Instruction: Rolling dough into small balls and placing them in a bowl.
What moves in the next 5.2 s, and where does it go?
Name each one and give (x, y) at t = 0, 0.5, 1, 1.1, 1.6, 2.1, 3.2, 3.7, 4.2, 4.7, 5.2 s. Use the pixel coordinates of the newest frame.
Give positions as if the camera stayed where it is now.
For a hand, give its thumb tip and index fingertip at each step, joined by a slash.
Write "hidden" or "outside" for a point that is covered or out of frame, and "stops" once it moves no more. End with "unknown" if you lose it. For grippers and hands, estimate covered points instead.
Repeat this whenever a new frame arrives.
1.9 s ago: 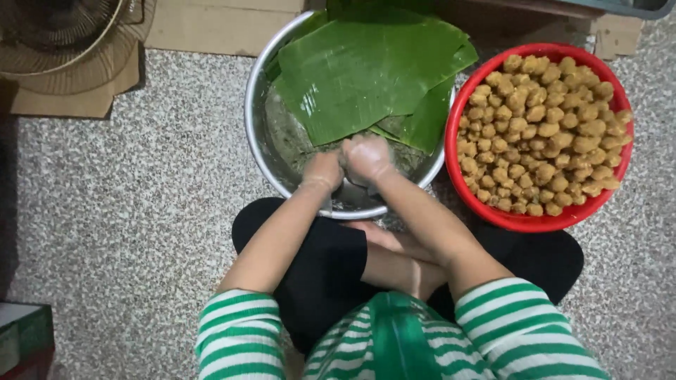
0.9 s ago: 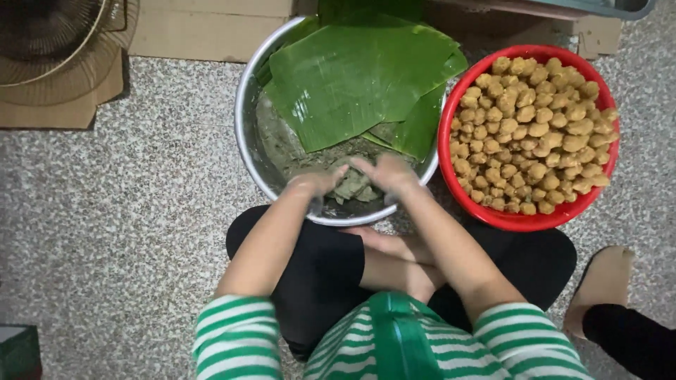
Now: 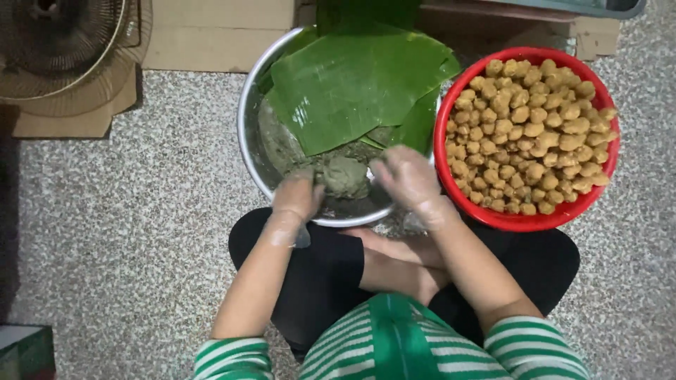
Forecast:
large lump of green dough: (344, 177) (327, 180) (336, 177) (336, 178) (336, 172) stops
small green dough ball: hidden hidden hidden hidden (343, 180) (356, 182) (348, 178) (362, 185) (376, 192) (391, 193) (423, 182)
left hand: (326, 186)/(310, 186) (310, 173)/(300, 181) (322, 173)/(321, 175) (326, 179)/(324, 180) (332, 183)/(330, 184) (371, 186)/(358, 167) (338, 154)/(341, 148) (347, 173)/(381, 165) (382, 210)/(378, 191) (383, 184)/(399, 174) (411, 173)/(431, 159)
right hand: (377, 166)/(388, 165) (326, 163)/(329, 169) (341, 201)/(343, 166) (339, 199)/(345, 168) (344, 193)/(352, 178) (364, 209)/(360, 168) (359, 177)/(364, 145) (344, 176)/(358, 114) (367, 184)/(390, 116) (384, 190)/(388, 173) (409, 195)/(428, 169)

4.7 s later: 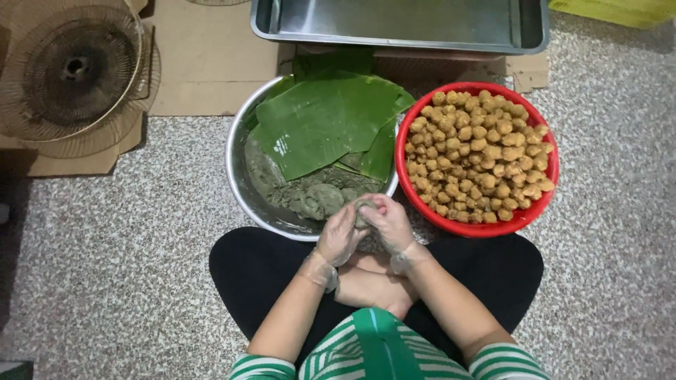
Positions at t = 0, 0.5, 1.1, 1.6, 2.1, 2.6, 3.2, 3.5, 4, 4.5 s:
small green dough ball: (364, 212) (391, 199) (385, 206) (393, 208) (398, 206) (399, 213) (409, 211) (406, 211) (400, 207) (394, 214)
yellow filling ball: hidden hidden (476, 154) (424, 199) (399, 210) (400, 217) (408, 210) (406, 210) (400, 206) hidden
left hand: (353, 201)/(369, 193) (377, 190)/(395, 179) (383, 199)/(387, 198) (390, 208)/(390, 202) (396, 207)/(398, 195) (397, 220)/(402, 206) (401, 225)/(396, 208) (402, 222)/(403, 199) (392, 214)/(396, 196) (376, 203)/(397, 203)
right hand: (360, 211)/(364, 197) (381, 213)/(396, 189) (466, 157)/(482, 150) (413, 208)/(423, 191) (397, 217)/(400, 202) (394, 226)/(398, 207) (410, 212)/(410, 200) (408, 216)/(407, 200) (392, 223)/(403, 195) (392, 228)/(398, 204)

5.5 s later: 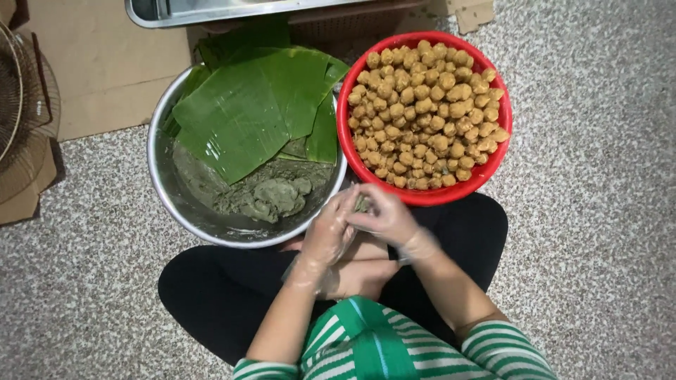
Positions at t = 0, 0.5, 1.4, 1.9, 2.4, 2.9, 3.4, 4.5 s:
small green dough ball: (361, 204) (306, 211) (298, 215) (292, 223) (293, 219) (285, 221) hidden (316, 183)
left hand: (354, 199)/(359, 191) (307, 222)/(305, 212) (302, 224)/(291, 195) (290, 227)/(294, 210) (295, 226)/(288, 208) (312, 224)/(296, 215) (239, 202)/(260, 169) (244, 197)/(282, 176)
right hand: (344, 222)/(350, 192) (305, 216)/(299, 202) (297, 220)/(294, 206) (288, 233)/(281, 217) (306, 208)/(305, 206) (278, 191)/(270, 172) (253, 291)/(227, 232) (330, 154)/(295, 177)

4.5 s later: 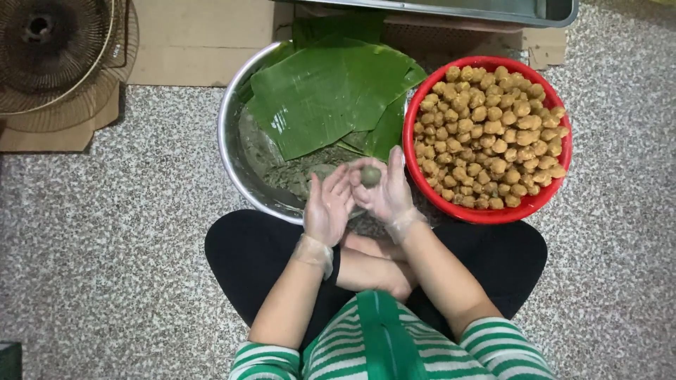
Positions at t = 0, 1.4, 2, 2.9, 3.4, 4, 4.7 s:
small green dough ball: (370, 176) outside stops
left hand: (307, 172)/(343, 162) (343, 186)/(346, 182) (347, 197)/(333, 173) (351, 191)/(348, 182) (311, 182)/(310, 174) (323, 180)/(323, 175) (322, 165)/(321, 156)

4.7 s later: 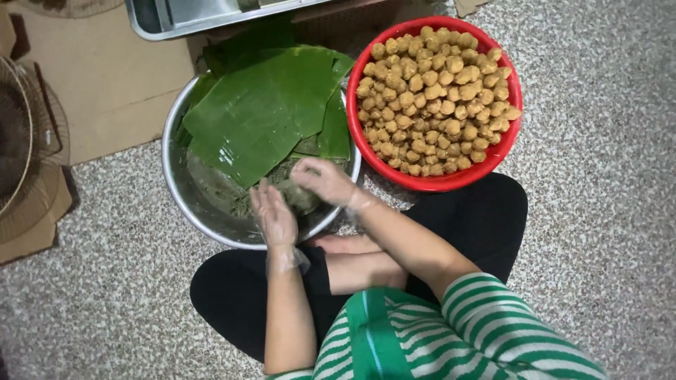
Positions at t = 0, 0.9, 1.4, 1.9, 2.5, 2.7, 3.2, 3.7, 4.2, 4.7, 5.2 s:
small green dough ball: (309, 173) (296, 194) (288, 206) (307, 193) (323, 205) (317, 200) (322, 197) (332, 202) (334, 190) (325, 199) (324, 195)
yellow filling ball: hidden hidden hidden hidden (444, 126) (447, 125) (328, 199) (336, 205) (334, 191) (330, 200) hidden
left hand: (271, 187)/(270, 176) (235, 201)/(252, 172) (277, 204)/(281, 187) (281, 195)/(305, 171) (321, 199)/(320, 190) (312, 196)/(306, 186) (318, 196)/(320, 183) (334, 210)/(331, 186) (331, 208)/(319, 185) (329, 203)/(330, 184) (310, 195)/(322, 180)
right hand: (291, 179)/(292, 178) (246, 238)/(232, 193) (283, 217)/(278, 185) (301, 209)/(306, 178) (448, 136)/(454, 127) (446, 135)/(452, 131) (330, 211)/(323, 194) (330, 220)/(326, 193) (331, 198)/(324, 184) (321, 220)/(323, 183) (325, 220)/(323, 185)

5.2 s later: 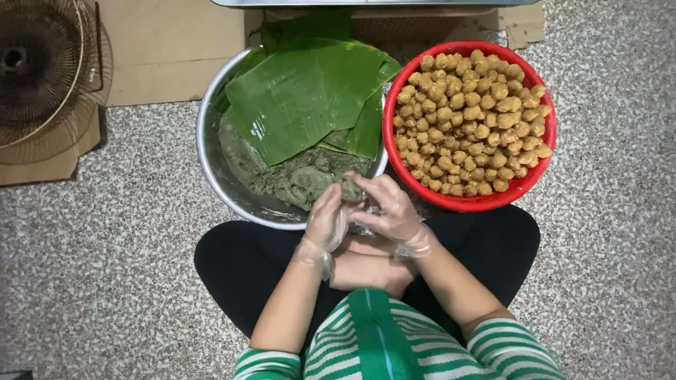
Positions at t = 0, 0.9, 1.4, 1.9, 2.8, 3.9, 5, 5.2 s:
small green dough ball: (352, 190) (345, 192) (337, 203) (335, 207) (350, 201) hidden hidden (346, 191)
left hand: (337, 187)/(350, 176) (345, 188)/(340, 170) (326, 184)/(332, 178) (333, 191)/(336, 188) (350, 212)/(347, 193) (325, 194)/(342, 166) (300, 227)/(322, 167) (323, 175)/(348, 163)
right hand: (349, 213)/(356, 179) (363, 191)/(363, 178) (352, 177)/(359, 162) (336, 207)/(332, 188) (353, 206)/(351, 192) (316, 208)/(320, 156) (289, 248)/(270, 204) (365, 156)/(353, 127)

